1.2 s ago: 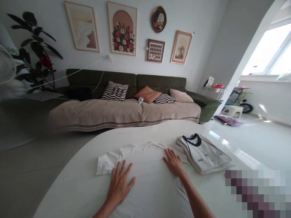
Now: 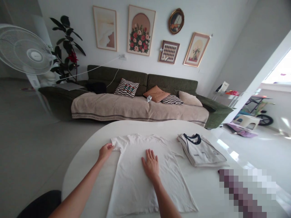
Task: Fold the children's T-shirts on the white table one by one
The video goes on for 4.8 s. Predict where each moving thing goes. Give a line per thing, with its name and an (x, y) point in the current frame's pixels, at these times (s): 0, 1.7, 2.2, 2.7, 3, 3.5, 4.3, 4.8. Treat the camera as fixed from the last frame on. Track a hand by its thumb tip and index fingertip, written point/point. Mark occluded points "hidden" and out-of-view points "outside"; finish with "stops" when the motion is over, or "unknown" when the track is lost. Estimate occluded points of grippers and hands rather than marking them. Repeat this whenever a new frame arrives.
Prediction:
plain white children's T-shirt: (146, 165) (151, 165) (155, 164) (154, 166) (156, 166) (155, 166) (155, 163) (155, 166)
left hand: (113, 145)/(112, 145) (123, 128)/(123, 129) (147, 131)/(146, 131) (140, 142)/(140, 139) (138, 174)/(140, 166) (139, 179)/(141, 167) (137, 181)/(142, 170) (137, 178)/(142, 168)
right hand: (144, 159)/(147, 151) (131, 201)/(124, 192) unknown

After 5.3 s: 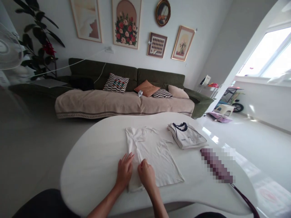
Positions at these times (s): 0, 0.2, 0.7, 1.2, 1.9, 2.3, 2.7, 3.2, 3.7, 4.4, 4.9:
plain white children's T-shirt: (150, 153) (150, 153) (150, 155) (150, 155) (148, 152) (149, 154) (149, 154) (149, 154) (149, 154) (149, 154) (147, 162)
left hand: (131, 163)/(135, 155) (137, 168)/(139, 158) (140, 173)/(141, 159) (140, 175)/(141, 159) (136, 170)/(140, 162) (139, 172)/(140, 161) (141, 173)/(141, 158) (133, 165)/(134, 156) (137, 167)/(139, 157) (138, 171)/(141, 162) (131, 161)/(134, 154)
right hand: (143, 166)/(141, 166) (145, 166)/(143, 165) (144, 134)/(146, 134) (143, 130)/(144, 129) (129, 126)/(128, 127) (125, 129)/(125, 125) (134, 131)/(136, 126) (132, 144)/(133, 137) (137, 194)/(131, 187) (169, 147)/(172, 144) (175, 150)/(175, 153)

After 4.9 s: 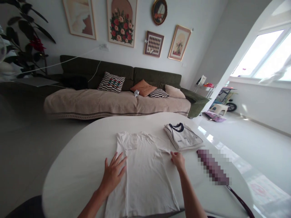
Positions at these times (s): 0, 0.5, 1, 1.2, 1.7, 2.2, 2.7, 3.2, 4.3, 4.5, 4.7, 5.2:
plain white children's T-shirt: (142, 166) (139, 166) (133, 166) (134, 166) (134, 164) (132, 164) (132, 163) (133, 165) (131, 168) (131, 168) (131, 168) (132, 172)
left hand: (124, 167)/(128, 159) (133, 160)/(134, 151) (132, 161)/(133, 150) (132, 161)/(132, 151) (132, 160)/(130, 149) (132, 160)/(129, 147) (132, 160)/(128, 149) (132, 158)/(133, 149) stops
right hand: (171, 153)/(171, 156) (159, 138)/(159, 139) (132, 146)/(129, 144) (129, 146)/(128, 145) (144, 134)/(144, 133) (141, 134)/(141, 132) (131, 143)/(132, 136) (146, 155)/(146, 153) (136, 183)/(139, 167) (138, 195)/(140, 176) outside/(147, 202) (155, 216)/(147, 210)

